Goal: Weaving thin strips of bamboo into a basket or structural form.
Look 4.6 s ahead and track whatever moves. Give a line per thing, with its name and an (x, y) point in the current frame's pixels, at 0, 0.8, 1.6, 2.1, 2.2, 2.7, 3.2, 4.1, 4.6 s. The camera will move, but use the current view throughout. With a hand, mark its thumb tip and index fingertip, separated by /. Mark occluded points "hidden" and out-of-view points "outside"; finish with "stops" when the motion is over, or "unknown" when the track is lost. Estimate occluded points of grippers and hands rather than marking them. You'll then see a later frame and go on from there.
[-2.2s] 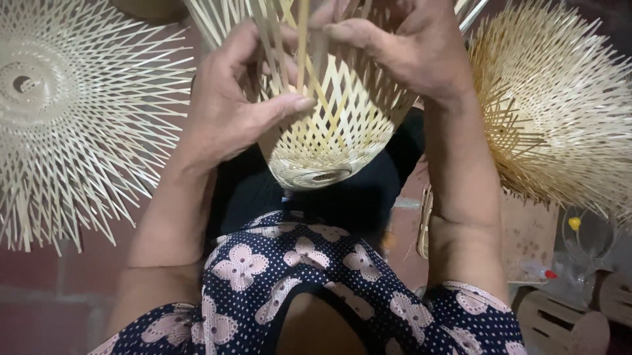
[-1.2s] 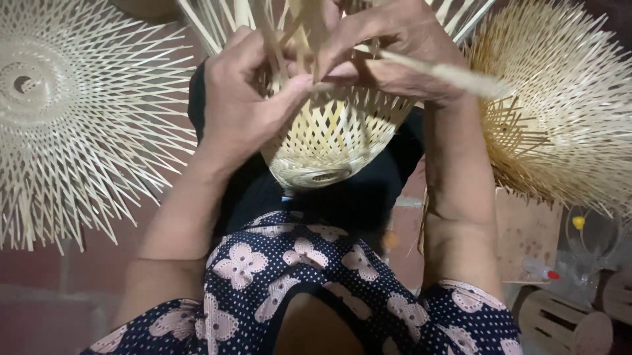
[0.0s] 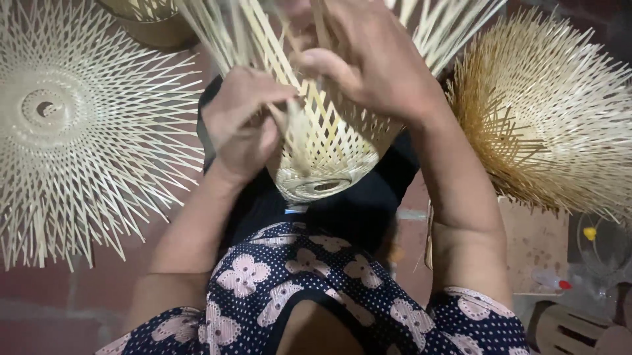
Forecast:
partly woven conical bamboo basket: (328, 116) (330, 114) (322, 118) (325, 118) (323, 118) (324, 112) (323, 114) (318, 111) (315, 107)
left hand: (284, 99)/(293, 99) (296, 96)/(299, 98) (276, 80)/(276, 30) (288, 74)/(290, 53) (301, 77)/(294, 33) (300, 69)/(293, 29) (312, 66)/(302, 69) (295, 52)/(297, 23) (293, 51)/(287, 23)
right hand: (291, 52)/(294, 23) (273, 69)/outside (285, 79)/(299, 66) (311, 65)/(315, 65) (313, 85)/(313, 74) (320, 44)/(328, 40) (324, 35)/(326, 33) (367, 96)/(388, 43) (340, 137)/(345, 79)

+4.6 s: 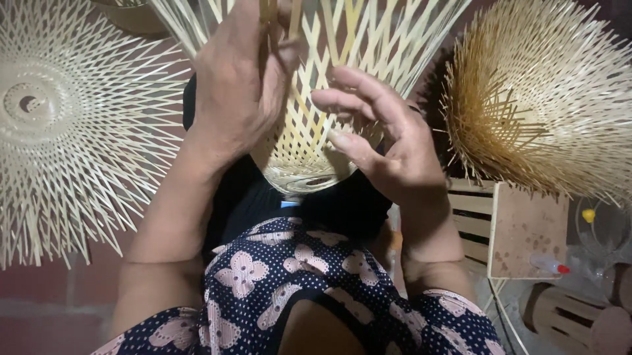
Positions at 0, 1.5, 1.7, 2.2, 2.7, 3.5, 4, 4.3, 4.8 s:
partly woven conical bamboo basket: (314, 99) (329, 103) (328, 103) (328, 102) (330, 104) (326, 100) stops
left hand: (289, 37)/(282, 6) (298, 53)/outside (329, 51)/(308, 40) (304, 48)/(300, 25) (315, 65)/(308, 46) (307, 59)/(295, 13) (315, 55)/(301, 39) (309, 50)/(297, 31) (316, 37)/(295, 11)
right hand: (341, 131)/(346, 68) (335, 46)/(335, 47) (321, 31)/(333, 23) outside/(312, 23) outside/(297, 2) outside outside outside outside

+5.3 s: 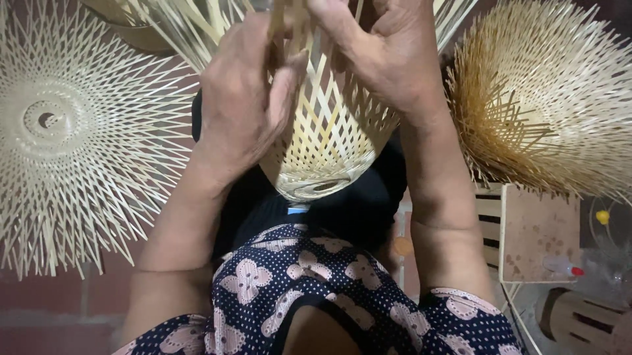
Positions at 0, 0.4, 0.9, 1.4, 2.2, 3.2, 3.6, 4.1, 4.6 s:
partly woven conical bamboo basket: (321, 108) (326, 108) (328, 110) (333, 112) (339, 110) (338, 113) (338, 112) (339, 112) (342, 116)
left hand: (299, 57)/(287, 25) (290, 59)/(302, 45) (311, 58)/(293, 26) (309, 54)/(319, 27) (319, 58)/(316, 29) (330, 67)/(322, 23) (338, 68)/(322, 5) (342, 71)/(340, 49) (323, 64)/(327, 58)
right hand: outside/(314, 9) (342, 43)/(336, 44) (360, 46)/(358, 49) (388, 11)/(381, 6) (394, 102)/(394, 65) (347, 68)/(372, 38) (348, 80)/(367, 60) (359, 60)/(360, 60) (368, 32)/(372, 14)

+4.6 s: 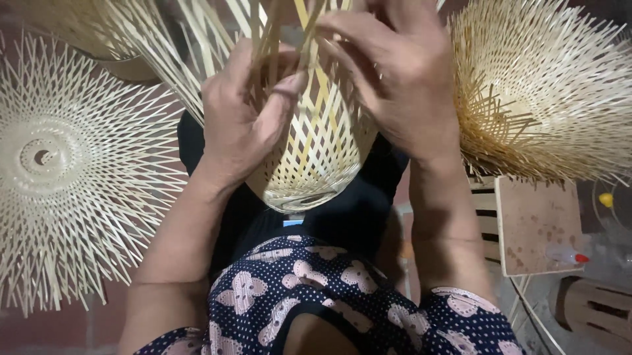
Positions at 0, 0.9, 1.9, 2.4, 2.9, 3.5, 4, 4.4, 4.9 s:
partly woven conical bamboo basket: (311, 120) (311, 121) (298, 120) (303, 116) (294, 117) (290, 117) (294, 101) (323, 92) (320, 99)
left hand: (288, 73)/(292, 67) (313, 96)/(302, 86) (277, 56)/(268, 55) (296, 89)/(281, 78) (268, 68)/(264, 65) (267, 76)/(258, 62) (327, 38)/(327, 34) (347, 78)/(339, 64) (325, 56)/(319, 49)
right hand: (324, 39)/(324, 22) (284, 35)/(300, 11) (278, 55)/(287, 33) (268, 44)/(269, 10) (270, 43)/(271, 27) (251, 54)/(251, 29) (381, 2)/outside (376, 38)/(370, 32) (332, 65)/(348, 53)

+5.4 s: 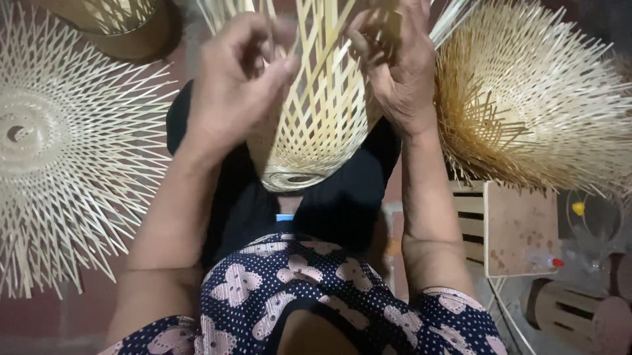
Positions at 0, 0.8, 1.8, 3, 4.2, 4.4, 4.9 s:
partly woven conical bamboo basket: (316, 97) (302, 99) (320, 101) stops
left hand: (287, 64)/(284, 37) (265, 81)/(251, 60) (316, 92)/(311, 70) (309, 96)/(302, 89) (315, 104)/(307, 95) (309, 86)/(297, 84) (302, 99)/(303, 96)
right hand: (358, 30)/(366, 5) (358, 32)/(366, 19) (358, 36)/(360, 22) (335, 51)/(343, 32) (323, 77)/(331, 67) (327, 72)/(332, 53) (312, 65)/(320, 36)

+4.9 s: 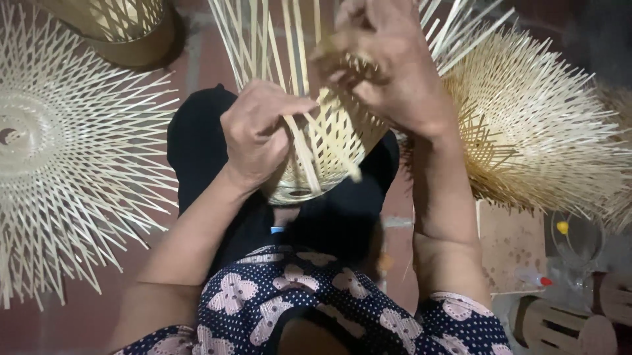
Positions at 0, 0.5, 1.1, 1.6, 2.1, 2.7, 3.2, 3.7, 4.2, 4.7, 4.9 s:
partly woven conical bamboo basket: (324, 113) (324, 114) (322, 112) (323, 114) (319, 113) (327, 105) (330, 109) (337, 118) (337, 118) (326, 120) (324, 119)
left hand: (308, 110)/(310, 107) (309, 102)/(294, 100) (291, 110)/(294, 107) (285, 102)/(284, 105) (291, 106)/(288, 104) (288, 77)/(283, 55) (323, 109)/(314, 93) (322, 115)/(307, 77) (320, 114)/(313, 113) (316, 107)/(300, 101) (316, 105)/(308, 97)
right hand: (319, 79)/(327, 53) (316, 102)/(320, 82) (301, 65)/(321, 50) (307, 89)/(316, 70) (318, 51)/(340, 48) (386, 54)/(389, 38) (417, 52)/(413, 44) (357, 53)/(360, 30) (349, 69)/(355, 53) (341, 96)/(345, 80) (331, 88)/(341, 76)

